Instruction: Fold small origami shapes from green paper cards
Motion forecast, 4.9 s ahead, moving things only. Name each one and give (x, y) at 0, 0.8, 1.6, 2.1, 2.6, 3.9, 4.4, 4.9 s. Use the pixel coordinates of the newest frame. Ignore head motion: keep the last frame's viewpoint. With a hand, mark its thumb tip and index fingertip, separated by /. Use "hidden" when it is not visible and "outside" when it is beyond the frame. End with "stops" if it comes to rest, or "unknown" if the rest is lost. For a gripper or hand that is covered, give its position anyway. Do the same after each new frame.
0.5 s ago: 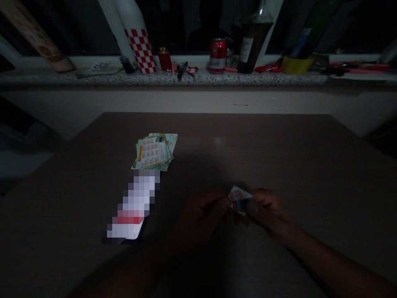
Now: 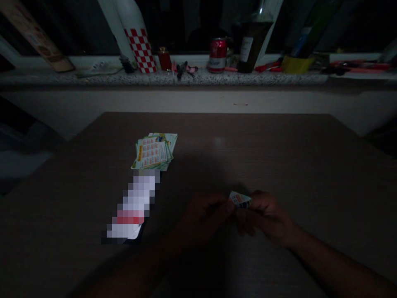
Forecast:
small folded paper origami: (240, 201) (239, 209) (235, 219) (234, 219) (232, 211) (229, 205) (227, 217) (224, 212)
left hand: (234, 206)/(237, 217) (235, 208)/(230, 223) (233, 205)/(230, 226) (232, 204)/(233, 225) (230, 196)/(230, 216) (227, 194)/(227, 213) (230, 200)/(227, 220) (229, 194)/(227, 216)
right hand: (238, 213)/(246, 234) (248, 209)/(245, 228) (237, 211)/(244, 233) (236, 212)/(237, 230) (237, 206)/(242, 228) (232, 202)/(238, 221) (230, 214)/(233, 227) (230, 215)/(235, 233)

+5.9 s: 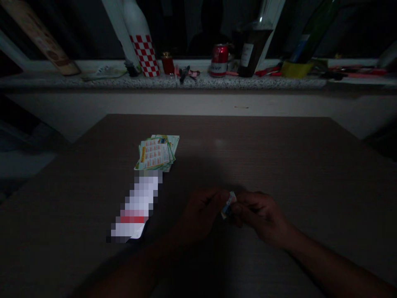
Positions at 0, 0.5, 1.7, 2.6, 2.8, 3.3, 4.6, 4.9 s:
small folded paper origami: (229, 204) (232, 201) (232, 200) (234, 206) (235, 205) (238, 197) (244, 213) (238, 205)
left hand: (228, 191)/(230, 213) (231, 196)/(225, 213) (230, 199)/(230, 204) (223, 195)/(224, 200) (221, 194)/(222, 199) (220, 194)/(221, 199) (243, 211)/(240, 214) (235, 203)/(235, 211)
right hand: (233, 207)/(237, 223) (234, 201)/(241, 218) (236, 198)/(233, 203) (239, 197)/(237, 204) (241, 193)/(239, 200) (249, 186)/(244, 188) (242, 192)/(239, 192) (240, 192)/(238, 196)

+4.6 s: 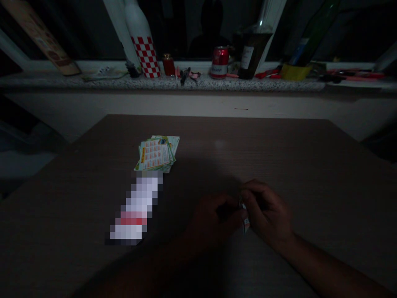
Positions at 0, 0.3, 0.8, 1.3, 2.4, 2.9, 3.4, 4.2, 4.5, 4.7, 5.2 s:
small folded paper origami: (244, 215) (239, 206) (237, 207) (240, 212) (229, 201) (229, 200) (227, 198) (228, 194) (239, 199) (234, 201) (232, 201)
left hand: (244, 213)/(241, 216) (236, 205)/(235, 213) (234, 204)/(234, 210) (237, 208)/(235, 215) (224, 195)/(228, 189) (230, 202)/(234, 201) (227, 200)/(231, 202) (225, 198)/(227, 192) (227, 201)/(231, 200) (228, 203)/(233, 202) (226, 202)/(227, 202)
right hand: (243, 194)/(239, 194) (241, 194)/(238, 197) (239, 201)/(246, 219) (241, 199)/(250, 219) (239, 204)/(236, 202) (241, 203)/(239, 203) (242, 201)/(236, 200) (246, 198)/(242, 195) (241, 204)/(237, 198) (242, 205)/(237, 204) (239, 209)/(233, 206)

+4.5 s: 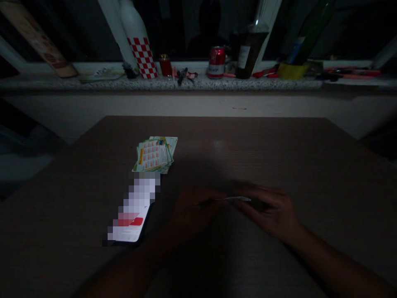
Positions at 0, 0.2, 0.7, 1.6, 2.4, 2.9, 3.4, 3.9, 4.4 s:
right hand: (239, 204)/(234, 197) (239, 205)/(234, 204) (236, 209)/(230, 206) (237, 203)/(233, 200) (236, 206)/(227, 201) (235, 203)/(229, 200) (236, 201)/(232, 199) (237, 204)/(233, 201) (239, 206)/(236, 202)

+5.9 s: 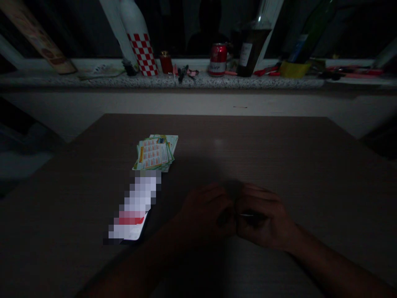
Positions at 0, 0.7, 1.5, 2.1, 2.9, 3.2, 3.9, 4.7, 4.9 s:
small folded paper origami: (242, 214) (236, 213) (234, 213) (237, 213) (233, 206) (236, 199) (236, 194) (228, 191) (227, 191)
left hand: (234, 214)/(232, 215) (225, 213)/(227, 213) (228, 217)/(228, 211) (231, 214)/(230, 220) (229, 210)/(229, 208) (222, 200)/(224, 202) (231, 206)/(231, 194) (225, 198)/(227, 196) (225, 197)/(225, 201)
right hand: (236, 215)/(240, 221) (244, 214)/(246, 221) (245, 214)/(247, 219) (249, 215)/(251, 217) (244, 209)/(244, 212) (250, 202)/(251, 206) (240, 201)/(237, 190) (233, 199)/(225, 190) (234, 200)/(226, 187)

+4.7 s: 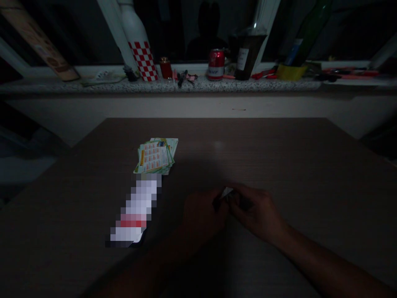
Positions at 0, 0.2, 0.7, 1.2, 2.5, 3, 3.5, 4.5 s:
small folded paper origami: (227, 193) (227, 193) (231, 194) (228, 191) (220, 191) (198, 168) (183, 155) (180, 152)
left hand: (225, 200)/(226, 198) (224, 198)/(225, 202) (231, 201)/(229, 203) (229, 199)/(226, 201) (222, 199)/(223, 200) (201, 181)/(200, 175) (149, 168)/(152, 158) (139, 169)/(145, 169)
right hand: (232, 201)/(224, 191) (233, 201)/(225, 188) (234, 200)/(234, 193) (236, 201)/(237, 199) (225, 202)/(217, 197) (202, 175)/(196, 172) (183, 157)/(185, 158) (154, 170)/(157, 171)

